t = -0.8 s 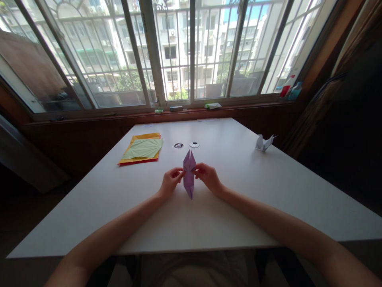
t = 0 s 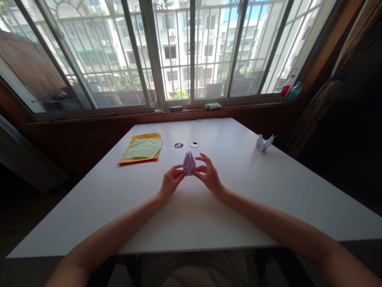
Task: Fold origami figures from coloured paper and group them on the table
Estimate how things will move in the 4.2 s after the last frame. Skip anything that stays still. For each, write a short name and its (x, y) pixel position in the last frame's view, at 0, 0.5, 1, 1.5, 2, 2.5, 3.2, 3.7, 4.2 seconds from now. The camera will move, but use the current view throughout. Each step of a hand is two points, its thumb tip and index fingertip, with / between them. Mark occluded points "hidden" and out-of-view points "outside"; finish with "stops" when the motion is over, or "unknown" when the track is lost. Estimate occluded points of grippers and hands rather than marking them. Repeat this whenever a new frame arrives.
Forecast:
purple origami crane: (189, 163) (189, 170) (187, 174) (190, 165) (187, 163) (188, 164) (192, 172) (194, 178) (194, 180)
left hand: (187, 173)/(183, 165) (187, 174)/(187, 174) (187, 174)/(186, 173) (191, 176)/(191, 178) (188, 174)/(188, 179) (187, 172)/(188, 178) (191, 179)/(192, 181) (192, 181)/(192, 186) (193, 183)/(190, 188)
right hand: (193, 173)/(199, 154) (190, 177)/(190, 176) (189, 177)/(192, 181) (190, 176)/(191, 176) (189, 176)/(188, 181) (190, 176)/(191, 180) (192, 174)/(189, 172) (192, 173)/(187, 172) (198, 166)/(192, 169)

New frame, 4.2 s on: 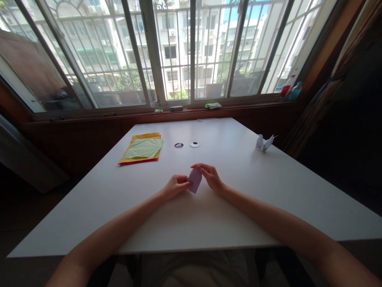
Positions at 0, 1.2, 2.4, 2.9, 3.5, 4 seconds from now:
purple origami crane: (195, 180) (190, 168) (188, 170) (188, 168) (188, 165) (190, 172)
left hand: (193, 183)/(190, 188) (188, 174)/(189, 174) (184, 171)/(185, 172) (184, 171)/(183, 171) (181, 168)/(182, 166) (187, 173)/(185, 173)

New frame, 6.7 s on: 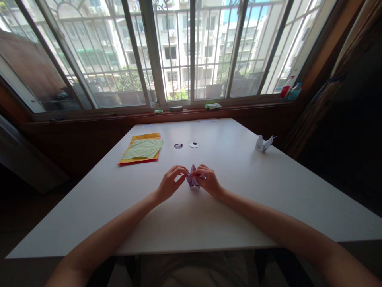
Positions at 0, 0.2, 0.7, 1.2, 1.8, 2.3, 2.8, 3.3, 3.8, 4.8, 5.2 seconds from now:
purple origami crane: (193, 178) (193, 178) (193, 178) (194, 178) (194, 179) (195, 179) (188, 171) (187, 169) (187, 165) (184, 169) (189, 174)
left hand: (186, 176)/(189, 175) (185, 175)/(188, 175) (187, 176)/(188, 175) (187, 175)/(186, 171) (188, 175)/(189, 173) (189, 176)/(190, 178) (183, 172)/(184, 172) (183, 170)/(182, 171) (182, 168)/(181, 166) (180, 166)/(179, 166) (185, 170)/(184, 171)
right hand: (193, 175)/(190, 177) (192, 175)/(190, 177) (192, 175)/(191, 176) (193, 174)/(192, 177) (193, 174)/(192, 177) (194, 175)/(192, 177) (194, 171)/(194, 173) (194, 169)/(195, 171) (197, 168)/(197, 167) (203, 165)/(197, 165) (198, 166)/(196, 162)

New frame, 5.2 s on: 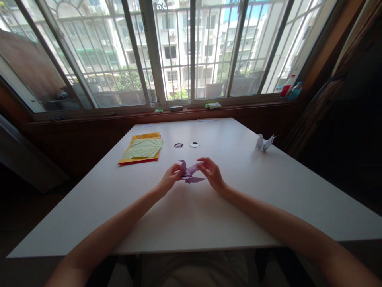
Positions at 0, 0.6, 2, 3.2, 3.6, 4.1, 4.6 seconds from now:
purple origami crane: (189, 173) (189, 171) (187, 172) (186, 173) (186, 174) (185, 169) (181, 166)
left hand: (185, 170)/(184, 170) (182, 168)/(183, 168) (183, 169)/(184, 169) (183, 169)/(185, 169) (183, 170)/(184, 169) (181, 167)/(181, 167) (177, 165)/(176, 163)
right hand: (199, 165)/(197, 162) (200, 166)/(195, 162) (196, 172)/(197, 175) (198, 178)/(205, 178) (197, 177)/(205, 179) (195, 170)/(201, 178) (195, 171)/(186, 183)

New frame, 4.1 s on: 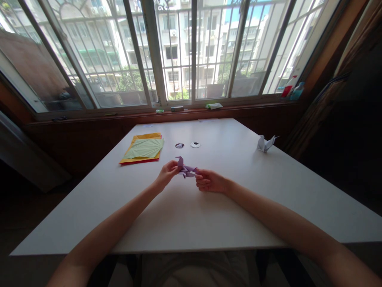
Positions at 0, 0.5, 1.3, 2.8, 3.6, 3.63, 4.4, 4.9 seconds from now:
right hand: (197, 170)/(203, 178) (196, 172)/(188, 183) (191, 177)/(189, 176) (191, 183)/(189, 183) (195, 183)/(193, 183) (195, 182)/(193, 182) (197, 173)/(192, 174) (199, 174)/(191, 175)

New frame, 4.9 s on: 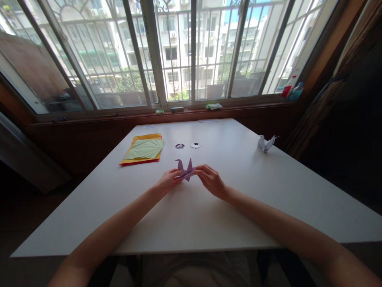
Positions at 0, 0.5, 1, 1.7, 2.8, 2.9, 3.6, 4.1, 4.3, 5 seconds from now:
purple origami crane: (186, 171) (186, 170) (188, 171) (188, 171) (247, 140) (256, 142) (254, 146) stops
light green paper sheet: (145, 149) (145, 149) (145, 149) (145, 149) (145, 149) (145, 149) (145, 149) (144, 149) (150, 152) (194, 180)
left hand: (184, 172)/(183, 171) (183, 170)/(182, 170) (185, 172)/(184, 173) (184, 173)/(184, 175) (180, 170)/(181, 169) (180, 170)/(181, 169) (162, 162)/(163, 157) (159, 161)/(157, 156) (166, 161)/(167, 154) (192, 184)/(196, 177)
right hand: (199, 175)/(191, 175) (199, 172)/(195, 171) (195, 171)/(195, 175) (197, 171)/(196, 175) (252, 143)/(251, 144) (261, 145)/(259, 146) (247, 146)/(248, 140) (207, 166)/(204, 166) (208, 165)/(204, 164) (208, 167)/(206, 161)

